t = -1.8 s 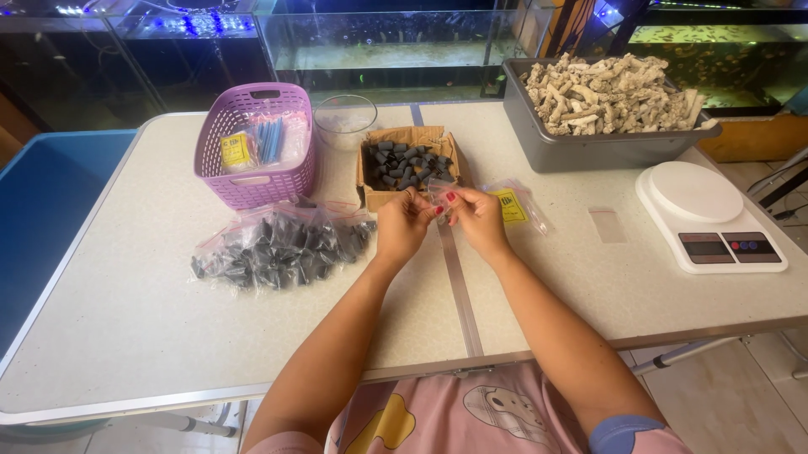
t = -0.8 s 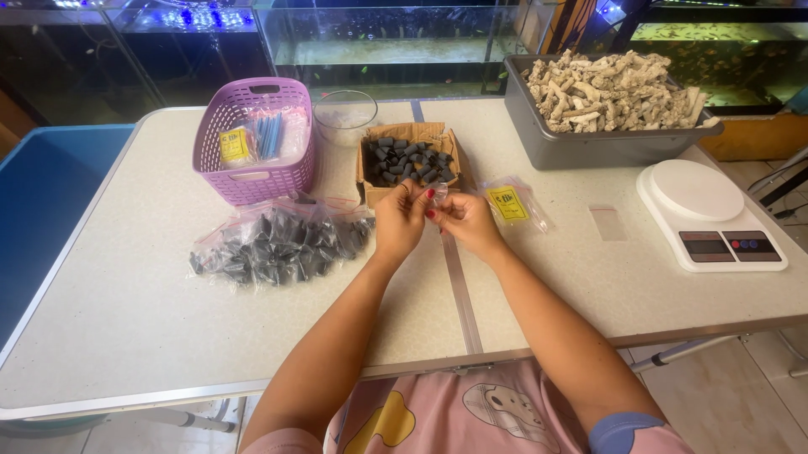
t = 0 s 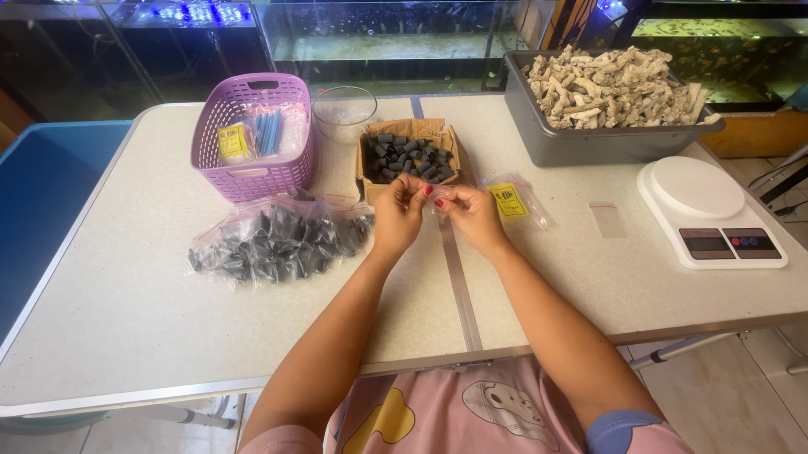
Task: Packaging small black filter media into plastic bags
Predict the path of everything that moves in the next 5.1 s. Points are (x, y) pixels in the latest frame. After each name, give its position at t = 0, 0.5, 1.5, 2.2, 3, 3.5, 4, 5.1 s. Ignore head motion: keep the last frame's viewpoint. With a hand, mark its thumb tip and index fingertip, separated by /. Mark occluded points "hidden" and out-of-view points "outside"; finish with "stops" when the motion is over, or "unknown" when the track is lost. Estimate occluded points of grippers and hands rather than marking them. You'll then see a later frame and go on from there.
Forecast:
small clear zip bag: (437, 199) (435, 200) (439, 198) (431, 206) (426, 204) (428, 206) (423, 209) (437, 203)
left hand: (430, 187)/(428, 188) (439, 196)/(429, 196) (446, 192)/(440, 185) (436, 187)/(430, 187) (442, 197)/(423, 185) (439, 214)/(419, 211) (441, 234)/(427, 196) (433, 184)/(428, 190)
right hand: (431, 195)/(437, 201) (436, 194)/(434, 193) (444, 190)/(436, 191) (433, 204)/(438, 211) (440, 188)/(438, 189) (434, 196)/(436, 200) (426, 220)/(423, 209) (438, 196)/(439, 196)

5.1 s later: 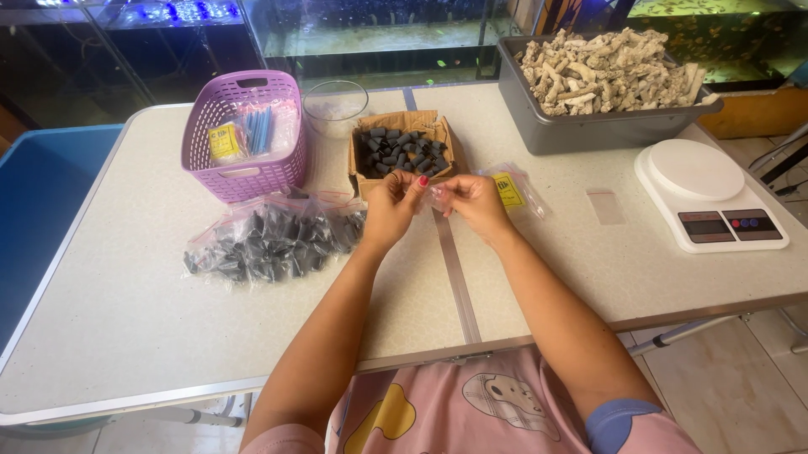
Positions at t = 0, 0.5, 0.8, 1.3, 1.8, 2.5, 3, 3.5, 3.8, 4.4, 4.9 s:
small clear zip bag: (432, 198) (427, 196) (433, 193) (431, 200) (397, 170) (377, 162) (378, 164) (407, 184) stops
left hand: (426, 179)/(422, 186) (420, 182)/(423, 196) (422, 180)/(418, 192) (450, 224)/(440, 183) (417, 172)/(393, 161) (394, 161)/(371, 153) (401, 168)/(376, 154) (426, 198)/(407, 171) (429, 195)/(411, 173) (429, 198)/(415, 178) (434, 198)/(415, 166)
right hand: (432, 191)/(433, 191) (429, 200)/(432, 186) (436, 187)/(443, 172) (436, 189)/(441, 179) (446, 177)/(447, 172) (426, 166)/(426, 161) (418, 137)/(415, 133) (430, 158)/(434, 153) (424, 166)/(428, 159) (418, 178)/(415, 171) (413, 182)/(412, 159)

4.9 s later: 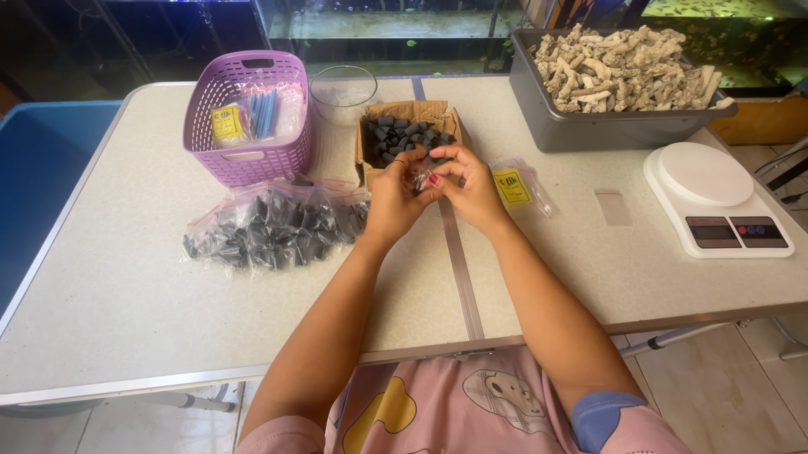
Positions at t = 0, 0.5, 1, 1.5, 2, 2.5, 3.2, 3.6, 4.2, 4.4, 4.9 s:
small clear zip bag: (423, 177) (436, 175) (441, 170) (433, 182) (427, 179) (428, 182) (427, 184) (428, 190) (429, 188) stops
black filter media pellet: hidden (430, 181) (436, 183) (429, 196) stops
left hand: (448, 194)/(429, 160) (444, 190)/(433, 178) (434, 185)/(426, 175) (429, 169)/(426, 166) (422, 166)/(420, 164) (420, 169)/(418, 171) (422, 173)/(420, 175) (428, 175)/(426, 178) (431, 173)/(428, 174) (425, 171)/(423, 176) (425, 167)/(422, 171)
right hand: (427, 177)/(427, 153) (445, 162)/(452, 136) (453, 156)/(468, 128) (438, 171)/(445, 141) (438, 169)/(440, 163) (438, 173)/(440, 172) (430, 177)/(432, 175) (429, 181)/(430, 179) (430, 173)/(430, 174) stops

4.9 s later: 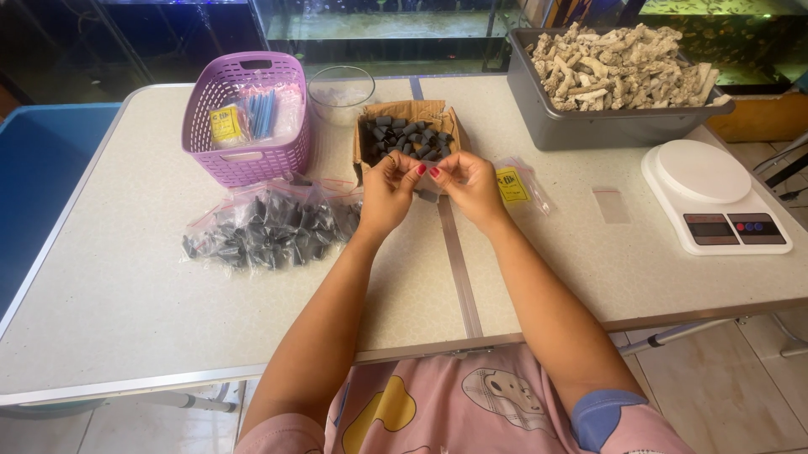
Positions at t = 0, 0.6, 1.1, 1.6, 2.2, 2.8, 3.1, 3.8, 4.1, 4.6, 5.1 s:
small clear zip bag: (428, 182) (369, 146) (259, 191) hidden hidden hidden hidden hidden hidden hidden hidden
black filter media pellet: (428, 195) (372, 168) hidden hidden hidden hidden hidden hidden hidden hidden hidden
small clear zip bag: hidden hidden hidden hidden hidden hidden (530, 189) (547, 173) (559, 134) (453, 168) (451, 171)
left hand: (426, 166)/(423, 171) (354, 134)/(356, 141) (250, 174)/(243, 178) (291, 177)/(259, 187) (297, 160)/(259, 154) (486, 240)/(490, 211) (521, 244)/(510, 212) (518, 246)/(510, 213) (516, 234)/(508, 204) (475, 178)/(470, 177) (454, 179)/(444, 186)
right hand: (430, 169)/(433, 169) (398, 219)/(397, 216) (402, 219)/(398, 217) (402, 219)/(398, 217) (476, 169)/(472, 162) (539, 180)/(541, 176) (521, 189)/(526, 180) (562, 173)/(558, 165) (562, 146)/(563, 144) (467, 173)/(464, 173) (464, 172)/(465, 175)

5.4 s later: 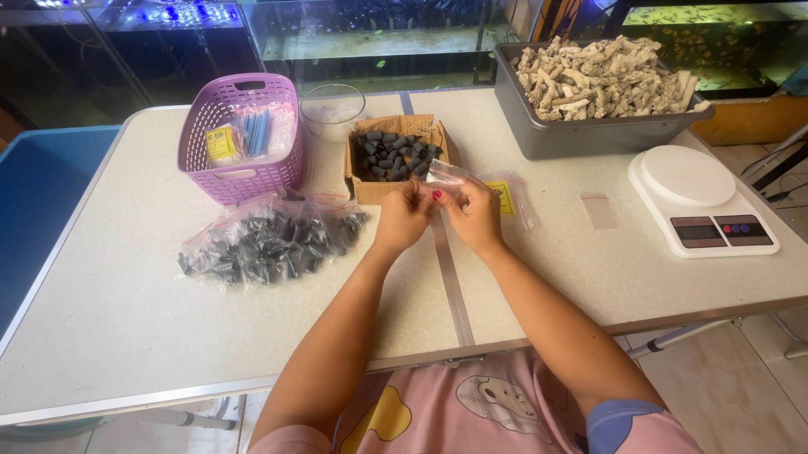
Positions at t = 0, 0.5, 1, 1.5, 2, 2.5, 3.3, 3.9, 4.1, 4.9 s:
small clear zip bag: (446, 179) (440, 188) (444, 180) (434, 187) (426, 185) (432, 181) (432, 195) (432, 196) (431, 200) (416, 190)
left hand: (440, 194)/(435, 200) (437, 201)/(434, 205) (451, 197)/(442, 202) (446, 186)/(443, 190) (430, 183)/(432, 187) (437, 179)/(436, 183) (436, 181)/(435, 183) (436, 182)/(436, 185) (434, 183)/(434, 182) (439, 184)/(418, 178)
right hand: (430, 187)/(448, 198) (441, 185)/(441, 192) (451, 182)/(447, 194) (438, 188)/(440, 190) (444, 182)/(441, 187) (437, 194)/(442, 194) (432, 197)/(437, 196) (435, 189)/(437, 189) stops

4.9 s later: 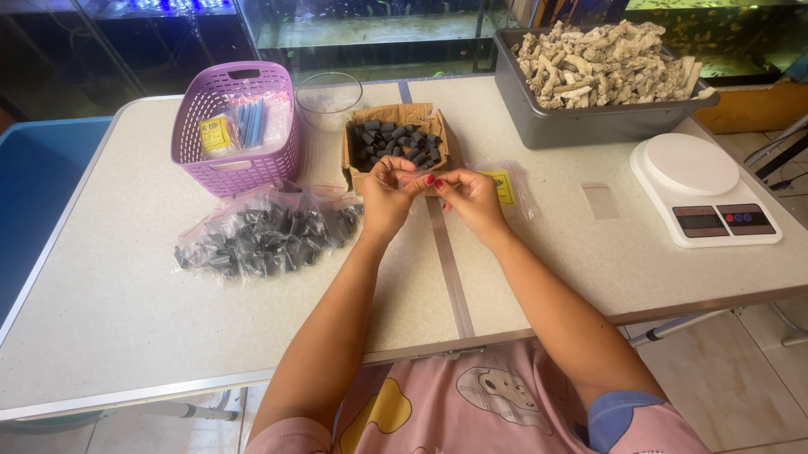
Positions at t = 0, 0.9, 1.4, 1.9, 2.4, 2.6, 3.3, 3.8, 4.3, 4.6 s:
small clear zip bag: (415, 182) (418, 198) (428, 185) (433, 168) (436, 172) (436, 170) (437, 185) (440, 197) (426, 184) (352, 145)
left hand: (439, 176)/(417, 170) (438, 178)/(417, 171) (422, 163)/(437, 159) (437, 179)/(428, 177) (436, 175)/(431, 177) (453, 185)/(436, 177) (428, 187)/(429, 191) (451, 222)/(443, 175) (443, 194)/(426, 176) (370, 144)/(345, 136)
right hand: (433, 182)/(432, 178) (420, 198)/(418, 203) (416, 206)/(419, 201) (430, 182)/(435, 187) (438, 177)/(441, 180) (440, 176)/(443, 181) (439, 183)/(435, 177) (444, 184)/(445, 180) (447, 168)/(445, 165) (433, 159)/(424, 151)

